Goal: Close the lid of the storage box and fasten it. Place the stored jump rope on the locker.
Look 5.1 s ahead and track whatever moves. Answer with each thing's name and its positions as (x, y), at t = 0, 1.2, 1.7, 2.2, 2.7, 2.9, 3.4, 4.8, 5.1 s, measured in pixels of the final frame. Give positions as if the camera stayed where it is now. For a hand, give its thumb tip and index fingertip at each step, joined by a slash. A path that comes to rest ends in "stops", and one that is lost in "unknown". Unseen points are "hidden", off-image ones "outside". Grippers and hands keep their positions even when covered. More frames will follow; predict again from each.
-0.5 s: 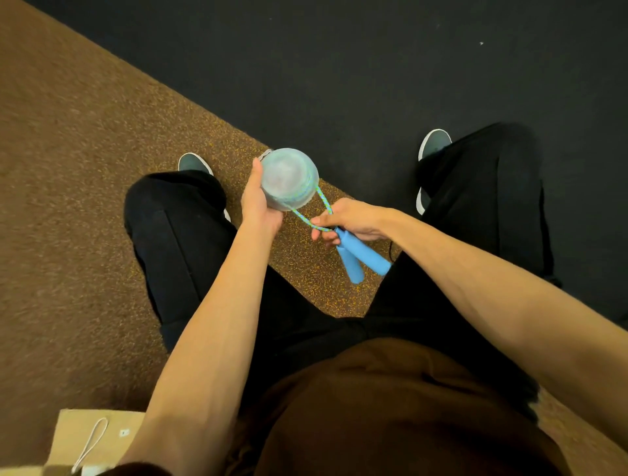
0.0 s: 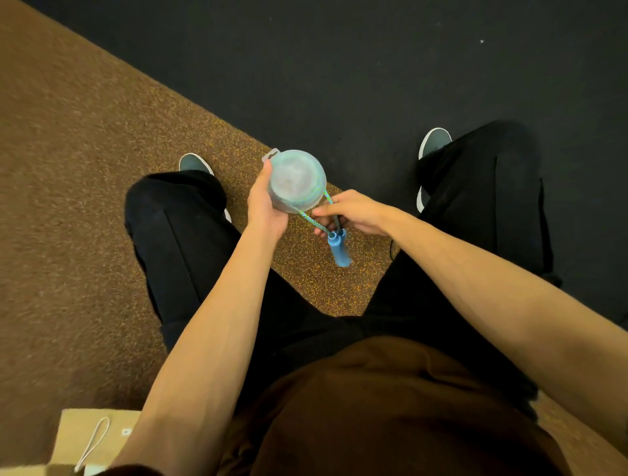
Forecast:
round clear plastic storage box: (296, 181) (316, 104) outside outside hidden hidden hidden hidden hidden
jump rope with blue handles: (338, 243) (343, 210) (359, 181) outside hidden hidden hidden hidden hidden
left hand: (271, 164)/(284, 165) (321, 125)/(317, 101) outside outside unknown
right hand: (313, 216)/(316, 220) (330, 201)/(327, 183) (334, 188)/(323, 180) outside unknown

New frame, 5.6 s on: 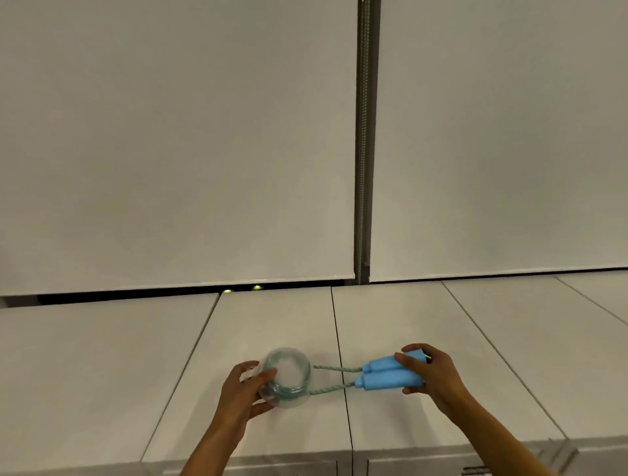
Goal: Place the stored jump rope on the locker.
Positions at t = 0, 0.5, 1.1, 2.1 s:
jump rope with blue handles: (389, 372) (369, 376) (369, 379) (358, 373)
left hand: (274, 374)/(262, 365) (270, 375)/(256, 368) (266, 373)/(256, 370) (274, 396)/(276, 369)
right hand: (395, 361)/(401, 355) (376, 367)/(382, 360) (376, 368)/(380, 359) (340, 388)/(340, 384)

